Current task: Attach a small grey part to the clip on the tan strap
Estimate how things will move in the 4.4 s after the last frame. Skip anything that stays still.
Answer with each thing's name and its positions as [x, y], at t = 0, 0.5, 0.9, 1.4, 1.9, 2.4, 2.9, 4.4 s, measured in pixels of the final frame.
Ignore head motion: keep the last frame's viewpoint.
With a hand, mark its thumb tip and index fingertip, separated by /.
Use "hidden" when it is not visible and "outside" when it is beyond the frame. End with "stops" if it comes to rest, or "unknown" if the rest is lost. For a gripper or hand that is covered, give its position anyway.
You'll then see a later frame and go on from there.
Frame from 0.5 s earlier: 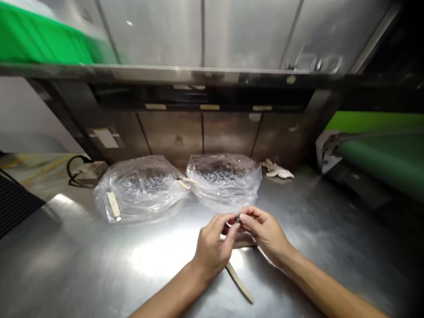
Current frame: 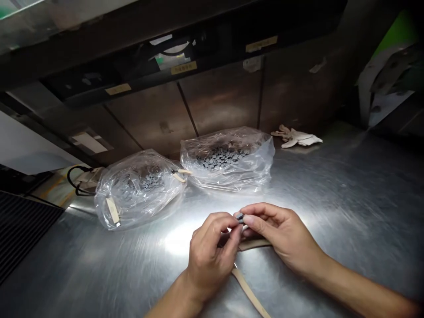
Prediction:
small grey plastic part: [240, 216] [246, 212] [246, 219] [245, 220] [244, 220] [245, 221] [246, 225] [242, 229]
left hand: [236, 228]/[241, 226] [233, 218]/[236, 213] [243, 223]/[243, 220] [243, 224]/[243, 220] [246, 223]/[246, 225] [243, 222]/[244, 224] [246, 222]/[243, 226] [239, 224]/[241, 226]
right hand: [245, 220]/[239, 215] [250, 211]/[240, 205] [249, 218]/[241, 220] [247, 220]/[240, 213] [246, 226]/[241, 214] [247, 225]/[244, 211] [243, 231]/[241, 231] [245, 228]/[240, 225]

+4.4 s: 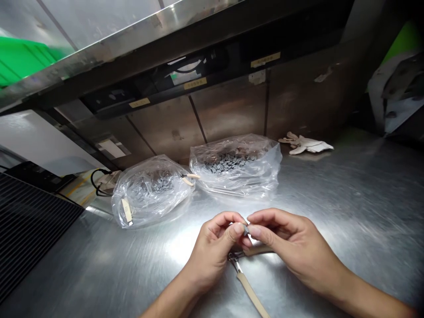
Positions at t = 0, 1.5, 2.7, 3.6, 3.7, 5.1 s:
right hand: [249, 229]/[244, 227] [250, 224]/[246, 221] [251, 223]/[244, 220] [249, 224]/[244, 221] [249, 225]/[244, 221] [246, 232]/[239, 220]

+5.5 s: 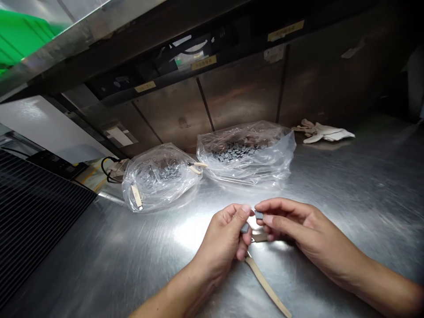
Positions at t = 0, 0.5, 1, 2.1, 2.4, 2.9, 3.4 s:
small grey plastic part: [259, 216] [259, 226] hidden [268, 225] stops
small grey plastic part: [244, 228] [238, 225] hidden [262, 223] stops
left hand: [249, 201]/[253, 218] [238, 196]/[241, 222] [254, 214]/[245, 237] [259, 216]/[263, 224] [263, 223]/[260, 219] [264, 223]/[262, 221] [264, 223]/[263, 222]
right hand: [260, 217]/[254, 212] [257, 233]/[251, 225] [253, 247]/[252, 255] [266, 227]/[267, 231] stops

